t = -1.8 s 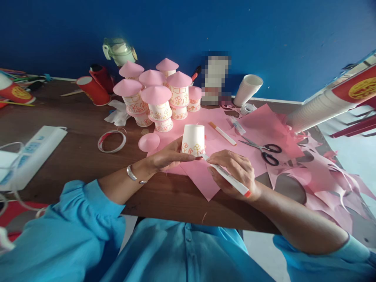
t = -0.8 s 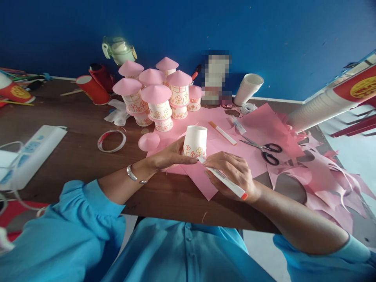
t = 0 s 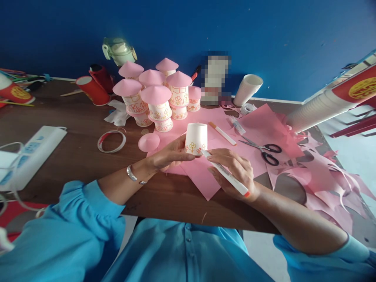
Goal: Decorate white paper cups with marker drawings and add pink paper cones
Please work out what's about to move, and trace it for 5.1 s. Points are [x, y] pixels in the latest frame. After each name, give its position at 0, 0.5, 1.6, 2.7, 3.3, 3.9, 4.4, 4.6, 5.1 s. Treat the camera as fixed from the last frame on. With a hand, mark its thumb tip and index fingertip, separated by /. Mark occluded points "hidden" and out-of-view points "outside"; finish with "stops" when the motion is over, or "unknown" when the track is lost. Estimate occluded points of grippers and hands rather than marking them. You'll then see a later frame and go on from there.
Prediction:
left hand: [197, 158]/[204, 138] [197, 159]/[200, 146] [197, 159]/[202, 146] stops
right hand: [210, 166]/[207, 159] [211, 167]/[206, 162] [211, 169]/[205, 165] [211, 171]/[205, 169] [208, 169]/[204, 163] [212, 167]/[206, 162] [211, 167]/[206, 163] [212, 165]/[206, 161] [211, 169]/[205, 165]

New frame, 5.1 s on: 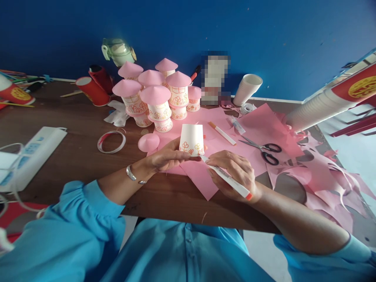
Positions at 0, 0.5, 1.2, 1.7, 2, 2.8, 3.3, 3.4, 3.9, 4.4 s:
right hand: [210, 169]/[205, 165] [210, 168]/[202, 163] [214, 164]/[210, 155] [209, 171]/[204, 165] [213, 168]/[209, 164] [211, 166]/[208, 163] [213, 165]/[211, 163] [213, 166]/[211, 164] [210, 168]/[208, 165] [210, 169]/[206, 166]

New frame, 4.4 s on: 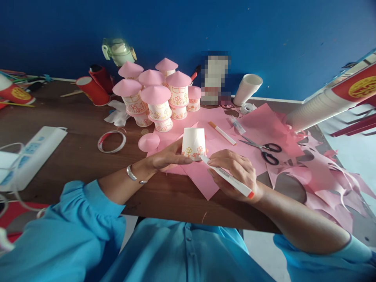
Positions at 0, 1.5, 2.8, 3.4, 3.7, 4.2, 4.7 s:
white marker with red end: [228, 177] [229, 176] [227, 175] [228, 179] [229, 179] [225, 164] [223, 139]
left hand: [195, 162]/[207, 142] [192, 156]/[202, 141] [197, 160]/[204, 136] [200, 161]/[205, 137] [201, 163]/[207, 138] [200, 162]/[203, 139] [203, 166]/[202, 135]
right hand: [210, 169]/[206, 166] [216, 178]/[207, 164] [211, 169]/[207, 163] [210, 171]/[207, 167] [210, 172]/[206, 168] [214, 159]/[208, 154] [220, 143]/[212, 130]

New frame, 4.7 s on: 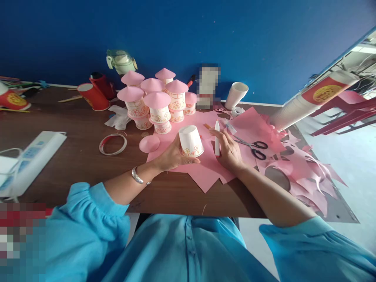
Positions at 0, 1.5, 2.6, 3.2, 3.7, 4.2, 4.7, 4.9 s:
white marker with red end: [217, 139] [232, 144] [225, 137] [214, 138] stops
white marker with orange end: [213, 131] [213, 131] [213, 131] [213, 131] [213, 131] [210, 136] [226, 125] [225, 127]
orange marker cap: [207, 126] [207, 126] [207, 126] [207, 126] [207, 126] [196, 132] [189, 126] [190, 130]
left hand: [201, 162]/[199, 136] [192, 134]/[192, 131] [198, 134]/[195, 133] [198, 136]/[194, 134] [197, 130]/[195, 131] [199, 133]/[198, 132] [193, 125]/[191, 128] [195, 132]/[193, 131]
right hand: [215, 142]/[207, 131] [214, 137]/[208, 132] [215, 136]/[212, 136] [209, 137]/[207, 138] [212, 130]/[212, 132] [208, 135]/[207, 134] [227, 128]/[223, 126] [226, 129]/[222, 127]

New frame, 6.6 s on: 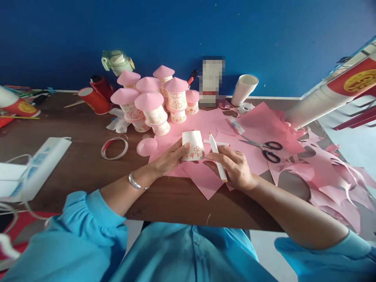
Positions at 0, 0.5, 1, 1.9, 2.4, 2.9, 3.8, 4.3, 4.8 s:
white marker with orange end: [218, 158] [218, 161] [235, 178] [227, 184] [230, 182] [232, 185] [229, 182] [231, 182] [234, 181]
left hand: [191, 144]/[201, 140] [198, 170]/[204, 140] [197, 168]/[201, 137] [199, 173]/[203, 131] [198, 173]/[203, 133] [196, 171]/[202, 140] [195, 170]/[204, 141] [195, 171]/[205, 144] [194, 167]/[202, 141]
right hand: [208, 161]/[203, 156] [213, 162]/[204, 159] [225, 175]/[211, 161] [215, 174]/[213, 177] [218, 173]/[215, 177] [219, 175]/[215, 179] [216, 174]/[214, 178] [218, 172]/[216, 179] [221, 172]/[216, 175]

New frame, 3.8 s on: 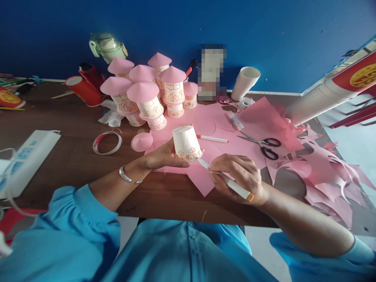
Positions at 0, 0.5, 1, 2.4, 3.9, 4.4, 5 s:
left hand: [192, 167]/[201, 137] [191, 168]/[202, 139] [190, 163]/[199, 136] [192, 163]/[198, 128] stops

